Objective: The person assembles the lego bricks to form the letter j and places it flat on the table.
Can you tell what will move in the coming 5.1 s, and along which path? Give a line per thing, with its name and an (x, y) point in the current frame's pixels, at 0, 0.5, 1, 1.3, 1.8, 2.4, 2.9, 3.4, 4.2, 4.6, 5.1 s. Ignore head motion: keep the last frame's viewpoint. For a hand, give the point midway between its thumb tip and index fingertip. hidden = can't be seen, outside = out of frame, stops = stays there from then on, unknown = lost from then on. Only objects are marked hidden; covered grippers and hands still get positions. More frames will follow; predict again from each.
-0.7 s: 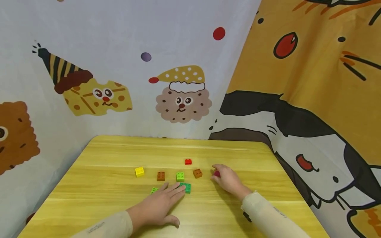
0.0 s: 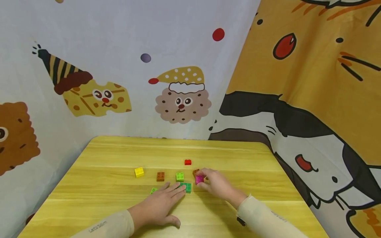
magenta square brick: (199, 179) (193, 185) (193, 184) stops
lime green square brick: (154, 191) (154, 191) (154, 191) (154, 191) (154, 191) (154, 191) (154, 193) (167, 184) (175, 184) stops
right hand: (198, 181) (190, 188) (188, 188) (189, 186) stops

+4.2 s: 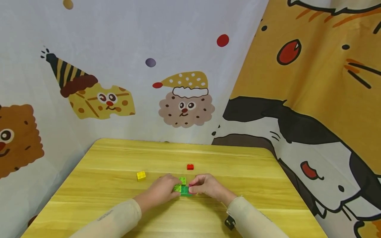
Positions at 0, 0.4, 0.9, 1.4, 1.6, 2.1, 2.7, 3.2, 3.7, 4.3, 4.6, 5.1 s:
right hand: (190, 189) (190, 189) (190, 189) (190, 189) (190, 189) (191, 183) (201, 169) (199, 178) (198, 179) (198, 179) (198, 178) (199, 176)

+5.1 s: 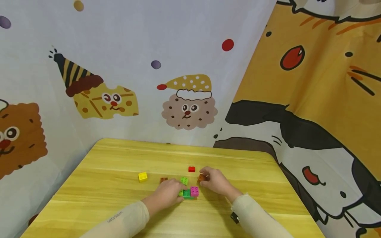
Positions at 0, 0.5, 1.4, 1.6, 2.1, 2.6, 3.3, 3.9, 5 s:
brown square brick: (202, 178) (201, 176) (195, 189) stops
right hand: (201, 178) (200, 178) (193, 192) (193, 192) (192, 192) (193, 191) (194, 185) stops

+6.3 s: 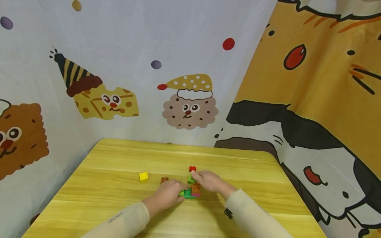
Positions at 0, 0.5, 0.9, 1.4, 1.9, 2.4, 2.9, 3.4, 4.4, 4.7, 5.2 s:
lime green square brick: (191, 179) (207, 180) (208, 182) (204, 178) (198, 184) stops
right hand: (194, 179) (209, 184) (208, 185) (204, 179) (197, 187) (196, 183) stops

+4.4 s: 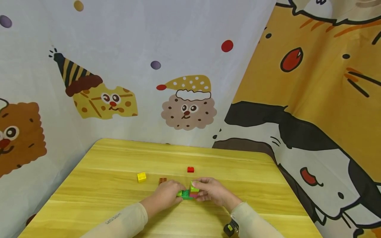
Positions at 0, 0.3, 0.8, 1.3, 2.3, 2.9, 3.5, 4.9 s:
right hand: (193, 184) (193, 184) (193, 184) (193, 185) (193, 185) (193, 185) (193, 185) (166, 181)

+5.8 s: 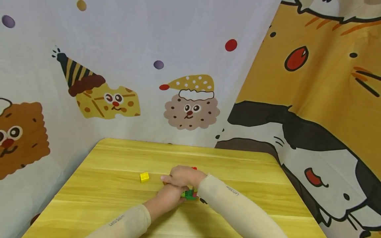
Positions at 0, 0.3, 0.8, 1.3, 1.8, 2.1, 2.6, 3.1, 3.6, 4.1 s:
brown square brick: (167, 182) (179, 178) (211, 178) (212, 179) (207, 175) (200, 181) stops
right hand: (167, 184) (177, 177) (212, 184) (212, 178) (205, 176) (198, 181) stops

